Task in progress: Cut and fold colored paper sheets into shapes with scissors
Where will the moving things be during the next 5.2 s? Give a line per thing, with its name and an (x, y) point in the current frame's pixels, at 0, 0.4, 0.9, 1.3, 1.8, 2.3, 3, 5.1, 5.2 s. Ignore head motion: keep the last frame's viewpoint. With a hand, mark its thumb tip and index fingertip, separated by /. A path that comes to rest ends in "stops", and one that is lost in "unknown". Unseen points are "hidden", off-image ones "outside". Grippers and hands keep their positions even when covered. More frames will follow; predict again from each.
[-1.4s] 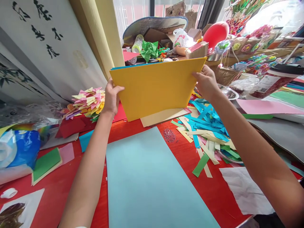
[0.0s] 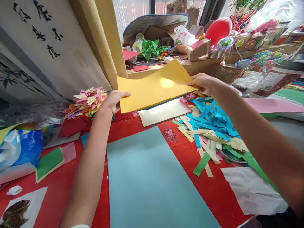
stack of yellow and blue paper sheets: (156, 89) (161, 106) (155, 101) stops
single yellow paper sheet: (156, 88) (161, 106) (155, 100) (152, 98) stops
left hand: (132, 96)/(132, 94) (135, 112)/(134, 113) (136, 115)/(132, 116) (138, 112)/(134, 115) (134, 112)/(133, 109) (135, 116)/(136, 110) (137, 115)/(137, 107) unknown

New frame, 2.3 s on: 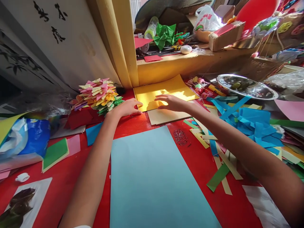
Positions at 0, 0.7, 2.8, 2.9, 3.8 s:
right hand: (159, 107)/(154, 100) (157, 103)/(153, 103) (155, 106)/(153, 104) (156, 105)/(154, 104) (157, 100)/(162, 106)

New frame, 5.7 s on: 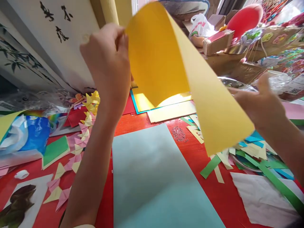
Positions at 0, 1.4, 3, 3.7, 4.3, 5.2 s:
single yellow paper sheet: (176, 70) (164, 91) (160, 98) stops
bunch of multicolored origami star rings: (81, 142) (81, 142) (81, 142) (89, 137) (89, 131) (94, 125)
left hand: (131, 34)/(135, 39) (147, 109)/(146, 106) (106, 155)/(106, 160) (56, 179)/(61, 159) (69, 155)/(69, 150) (75, 144)/(71, 132)
right hand: (266, 73)/(214, 94) (172, 102)/(166, 99) (122, 121)/(121, 123) (92, 165)/(93, 172) (98, 157)/(98, 164) (106, 142)/(105, 143)

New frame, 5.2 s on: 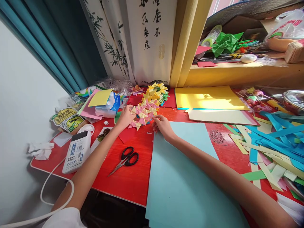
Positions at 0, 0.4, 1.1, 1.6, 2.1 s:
left hand: (134, 115)/(133, 107) (137, 113)/(137, 110) (142, 112)/(142, 104) (141, 109)/(140, 102) unknown
right hand: (154, 119)/(153, 119) (155, 119)/(153, 119) (154, 120)/(152, 120) (133, 152)/(129, 140) (132, 152)/(128, 143)

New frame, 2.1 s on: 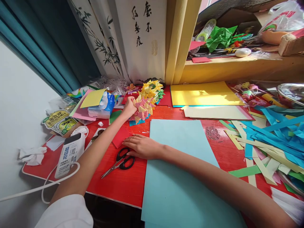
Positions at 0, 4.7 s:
right hand: (126, 154)/(122, 145) (164, 72)/(163, 72)

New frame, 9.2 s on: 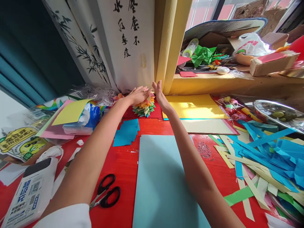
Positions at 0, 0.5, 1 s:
right hand: (160, 80)/(153, 80) (170, 68)/(159, 64) (130, 119)/(136, 121)

